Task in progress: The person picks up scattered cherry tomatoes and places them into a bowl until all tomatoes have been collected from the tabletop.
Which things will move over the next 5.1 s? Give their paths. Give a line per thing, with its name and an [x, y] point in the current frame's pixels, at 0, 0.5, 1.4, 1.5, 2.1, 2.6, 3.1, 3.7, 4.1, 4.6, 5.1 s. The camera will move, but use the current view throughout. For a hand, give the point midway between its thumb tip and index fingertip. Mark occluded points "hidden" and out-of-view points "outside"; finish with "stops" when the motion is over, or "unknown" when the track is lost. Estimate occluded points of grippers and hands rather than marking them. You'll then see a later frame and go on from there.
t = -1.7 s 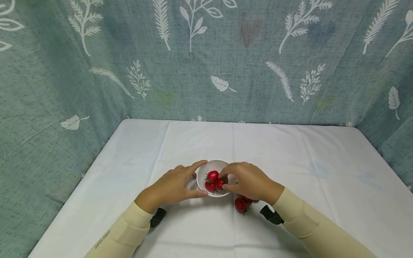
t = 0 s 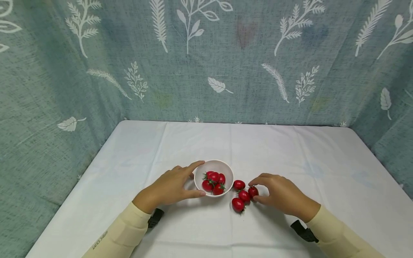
red cherry tomato: [253, 192] [253, 192] [251, 187] [250, 186] [238, 180] [230, 178] [225, 177] [225, 177] [224, 177] [226, 179] [227, 180]
right hand: [244, 192] [244, 193] [243, 188] [242, 188] [230, 182] [220, 180] [216, 179] [215, 180] [215, 179] [215, 179] [221, 179]

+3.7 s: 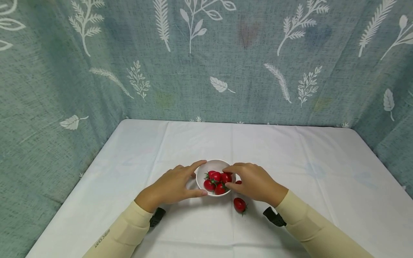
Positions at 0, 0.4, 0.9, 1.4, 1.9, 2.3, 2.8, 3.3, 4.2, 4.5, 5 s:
red cherry tomato: [250, 194] [250, 194] [250, 194] [250, 194] [250, 194] [250, 194] [256, 189] [256, 189] [255, 186] [253, 182] [243, 177]
right hand: [217, 179] [217, 179] [217, 179] [223, 179] [235, 180] [243, 187] [244, 191] [245, 192] [245, 188] [242, 183] [234, 178]

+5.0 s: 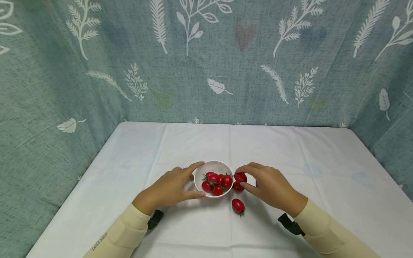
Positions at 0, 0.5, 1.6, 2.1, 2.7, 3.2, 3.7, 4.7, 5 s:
red cherry tomato: [240, 178] [232, 177] [223, 178] [224, 186] stops
red cherry tomato: [238, 186] [238, 186] [238, 186] [238, 186] [238, 186] [238, 186] [239, 187] [241, 184] [241, 178]
right hand: [231, 179] [223, 178] [213, 179] [217, 180] [226, 182] [229, 184] [231, 188] [233, 186] [233, 180]

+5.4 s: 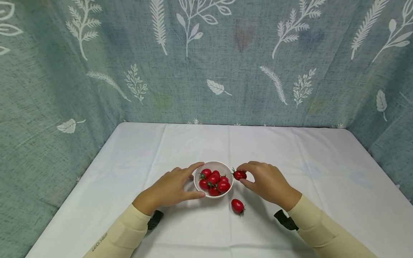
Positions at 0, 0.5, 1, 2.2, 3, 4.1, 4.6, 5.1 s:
red cherry tomato: [239, 175] [238, 172] [236, 170] [226, 174] stops
right hand: [231, 176] [229, 174] [227, 172] [217, 175] [226, 180] [228, 205] stops

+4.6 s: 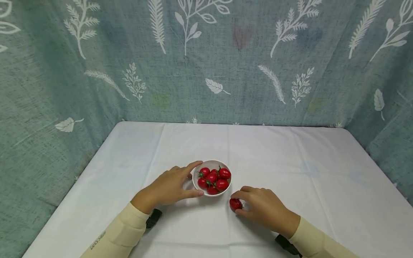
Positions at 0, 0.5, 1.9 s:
red cherry tomato: [236, 204] [235, 204] [212, 185]
right hand: [226, 206] [225, 206] [202, 186]

